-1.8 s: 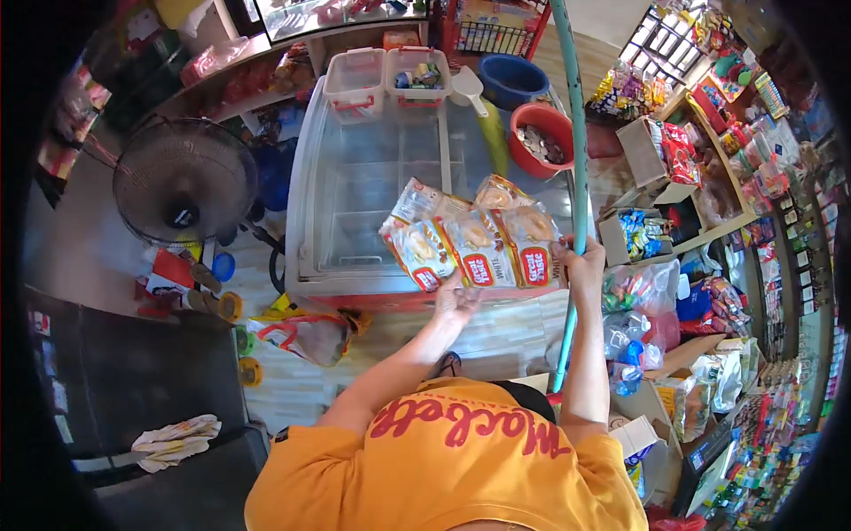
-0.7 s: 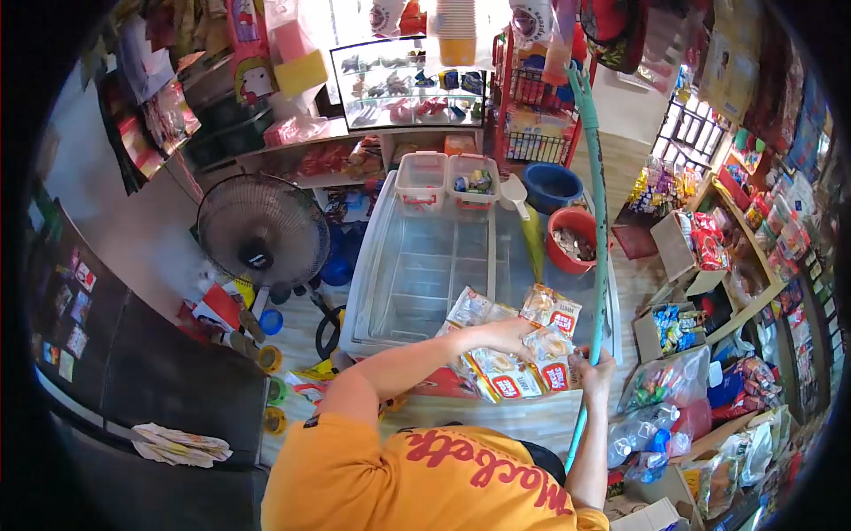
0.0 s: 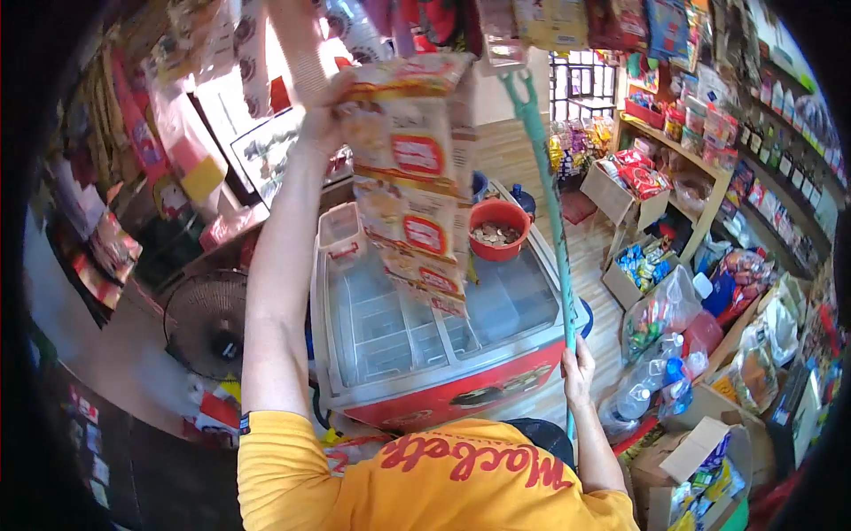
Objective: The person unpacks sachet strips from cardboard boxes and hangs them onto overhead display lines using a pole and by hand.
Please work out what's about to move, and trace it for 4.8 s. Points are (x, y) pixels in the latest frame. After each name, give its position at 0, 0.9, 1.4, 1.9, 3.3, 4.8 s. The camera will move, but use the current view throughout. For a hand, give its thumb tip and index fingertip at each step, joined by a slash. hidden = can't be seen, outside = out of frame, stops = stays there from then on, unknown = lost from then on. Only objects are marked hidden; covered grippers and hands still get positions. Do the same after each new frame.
Great Taste White coffee sachet strip: (412, 179) (385, 151) (367, 150) (350, 153) (367, 225) hidden
long teal forked pole: (561, 252) (501, 255) (496, 296) (477, 238) (488, 296) hidden
left hand: (339, 77)/(362, 73) (296, 21)/(323, 16) (250, 24)/(274, 15) (224, 103)/(260, 74) (303, 162)/(327, 140) unknown
right hand: (563, 350)/(570, 332) (533, 351)/(545, 325) (530, 352)/(538, 328) (510, 315)/(518, 288) (490, 318)/(492, 296) unknown

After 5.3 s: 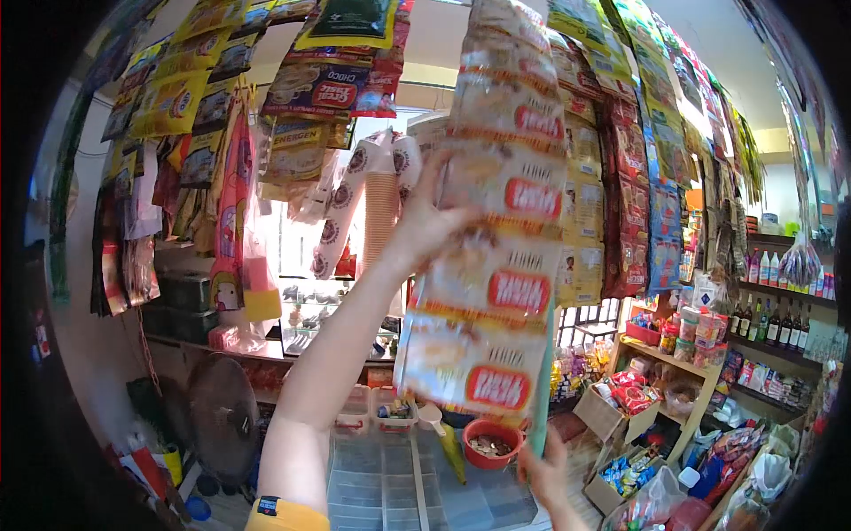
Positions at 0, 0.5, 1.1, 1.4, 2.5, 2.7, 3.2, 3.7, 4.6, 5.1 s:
Great Taste White coffee sachet strip: (495, 212) (513, 72) (538, 149) (539, 204) (526, 178) (523, 137) (508, 173) (507, 155) (515, 144) (515, 125)
long teal forked pole: (544, 385) (571, 172) (595, 303) (572, 393) (565, 277) (567, 256) (552, 272) (546, 274) (556, 281) (563, 256)
left hand: (480, 212)/(452, 155) (502, 154)/(491, 105) (497, 164)/(490, 140) (506, 256)/(506, 219) (499, 252)/(493, 212) (505, 189)/(502, 149) (483, 251)/(476, 210) (475, 223)/(453, 177) (464, 201)/(464, 190) (480, 193)/(484, 182)
right hand: (525, 446)/(525, 433) (577, 187)/(574, 191) (589, 333)/(590, 302) (561, 418)/(568, 391) (561, 424)/(551, 426) (570, 377)/(557, 383) (551, 420)/(546, 422) (547, 424)/(538, 425) (542, 451)/(536, 449) (551, 419)/(544, 418)

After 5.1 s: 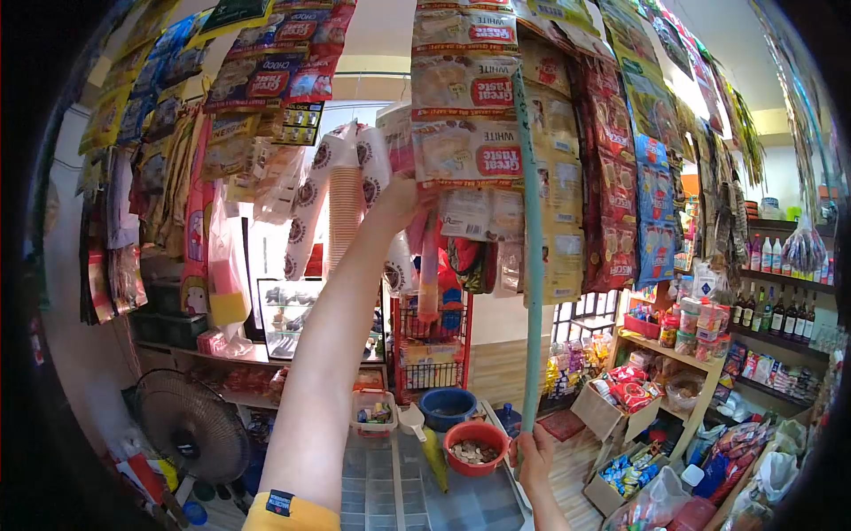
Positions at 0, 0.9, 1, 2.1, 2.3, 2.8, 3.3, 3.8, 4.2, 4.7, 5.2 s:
Great Taste White coffee sachet strip: (468, 100) (459, 129) (462, 137) (444, 123) (455, 142) (456, 156) stops
long teal forked pole: (535, 246) (502, 285) (496, 287) (484, 226) (495, 251) (483, 327) (516, 375) (484, 441) (495, 380) (524, 323) (516, 296)
left hand: (431, 178)/(437, 165) (396, 217)/(401, 198) (391, 214)/(396, 194) (404, 258)/(409, 229) (407, 272)/(413, 245) (394, 155)/(416, 171) (438, 192)/(417, 171) (421, 355)/(404, 334) outside outside outside
right hand: (523, 433)/(516, 431) (491, 453)/(484, 452) (488, 466)/(483, 466) (483, 395)/(475, 390) (492, 415)/(482, 412) outside outside outside outside (501, 509)/(506, 508) (492, 495)/(498, 493)

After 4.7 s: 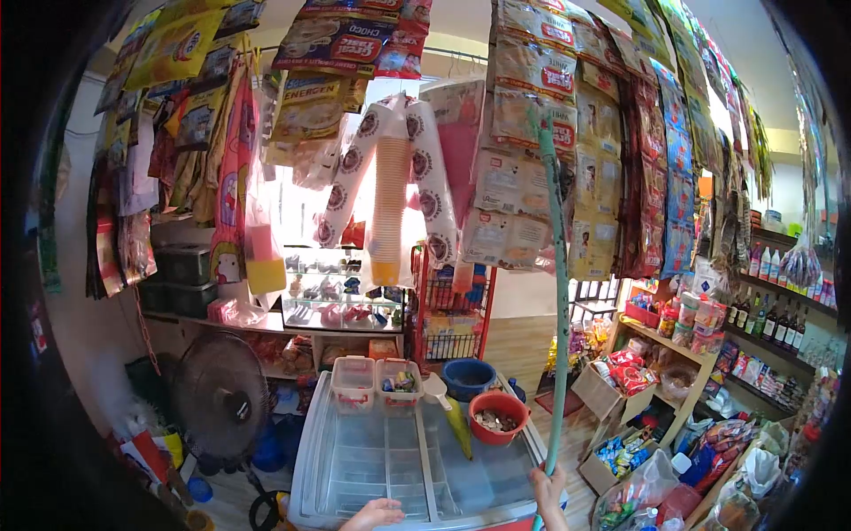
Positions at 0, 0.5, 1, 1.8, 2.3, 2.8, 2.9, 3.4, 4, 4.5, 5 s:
long teal forked pole: (562, 299) (567, 274) (562, 232) (633, 275) (645, 276) (655, 270) (654, 268) (671, 224) (663, 201) (645, 169) (631, 169)
left hand: (401, 510)/(403, 502) (396, 513)/(399, 506) (396, 515)/(399, 505) (565, 329)/(565, 302) (581, 267)/(582, 236) (579, 278)/(588, 239) (581, 278)/(590, 239) (580, 280)/(588, 238) (577, 284)/(577, 252) (564, 263)/(555, 247) (486, 240)/(485, 232)
right hand: (536, 471)/(541, 470) (539, 454)/(544, 452) (534, 419)/(540, 419) (588, 429)/(588, 417) (619, 400)/(622, 387) (624, 393)/(622, 386) (624, 388)/(624, 378) (664, 294)/(667, 280) (662, 241)/(664, 224) (643, 161)/(638, 151) (631, 180)/(628, 166)

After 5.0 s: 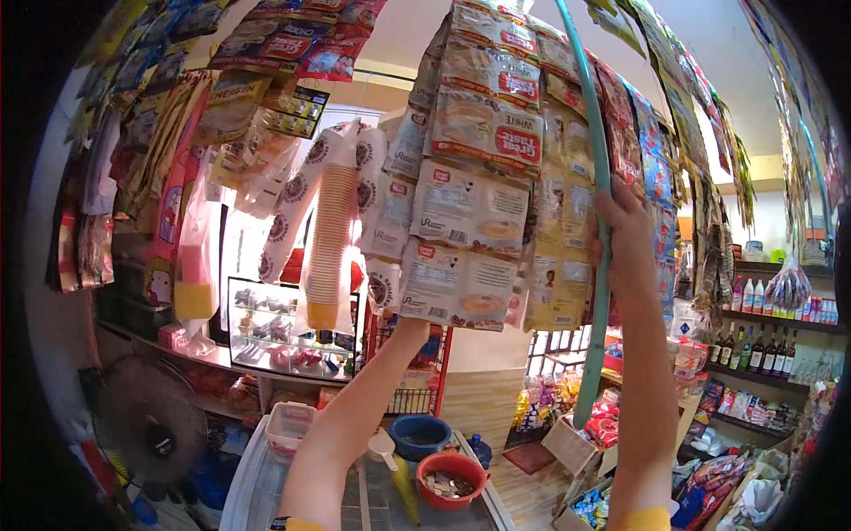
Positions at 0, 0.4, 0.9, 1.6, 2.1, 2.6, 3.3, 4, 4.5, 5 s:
Great Taste White coffee sachet strip: (479, 166) (479, 168) (483, 168) (468, 181) (461, 173) (464, 167) (470, 159) (472, 169) stops
long teal forked pole: (601, 179) (583, 184) (593, 189) (539, 301) (534, 284) (528, 238) (529, 162) (527, 316) (596, 322) (590, 293)
left hand: (427, 281)/(428, 273) (425, 217)/(420, 193) (450, 191)/(446, 160) (404, 209)/(432, 220) (429, 257)/(435, 221) (403, 212)/(431, 222) (408, 162)/(422, 129) (400, 152)/(421, 145) (438, 224)/(430, 175) (436, 225)/(426, 179)
right hand: (601, 192)/(597, 177) (584, 205)/(584, 186) (584, 242)/(588, 219) (507, 488)/(520, 466) (505, 479)/(519, 453) (513, 383)/(531, 352) (522, 215)/(531, 195) (491, 509)/(508, 485) (538, 488)/(560, 464) (560, 423)/(576, 400)

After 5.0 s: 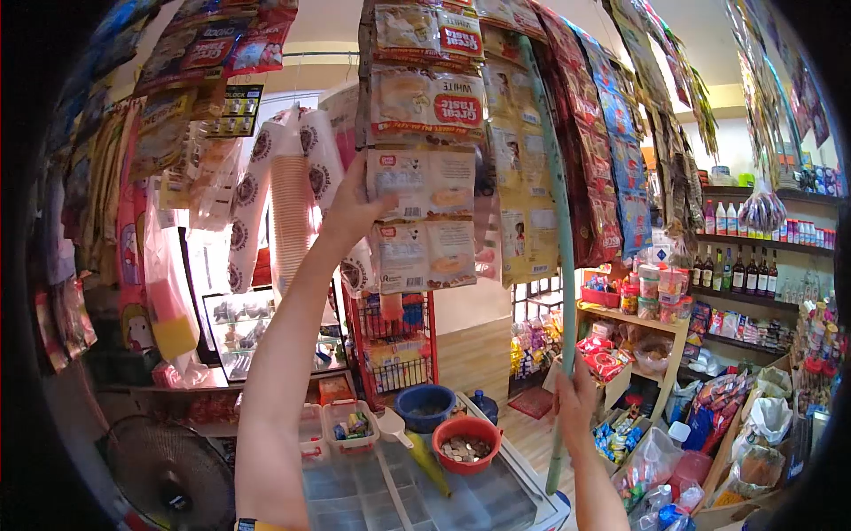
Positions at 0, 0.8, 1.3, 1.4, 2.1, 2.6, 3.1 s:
Great Taste White coffee sachet strip: (425, 139) (426, 135) (428, 134) (431, 133) (420, 125) (426, 120) (424, 115)
long teal forked pole: (566, 239) (580, 177) (556, 136) (550, 136) (491, 172) (517, 276) (416, 224)
left hand: (396, 199)/(377, 153) (392, 201)/(366, 150) (392, 145)/(364, 94) (403, 140)/(378, 87) (390, 169)/(366, 102) (403, 112)/(363, 85) (419, 84)/(369, 40)
right hand: (561, 374)/(571, 347) (586, 224)/(586, 198) (554, 152)/(551, 132) (545, 151)/(542, 130) (493, 248)/(504, 203) (522, 500)/(530, 467) (487, 410)/(432, 391)

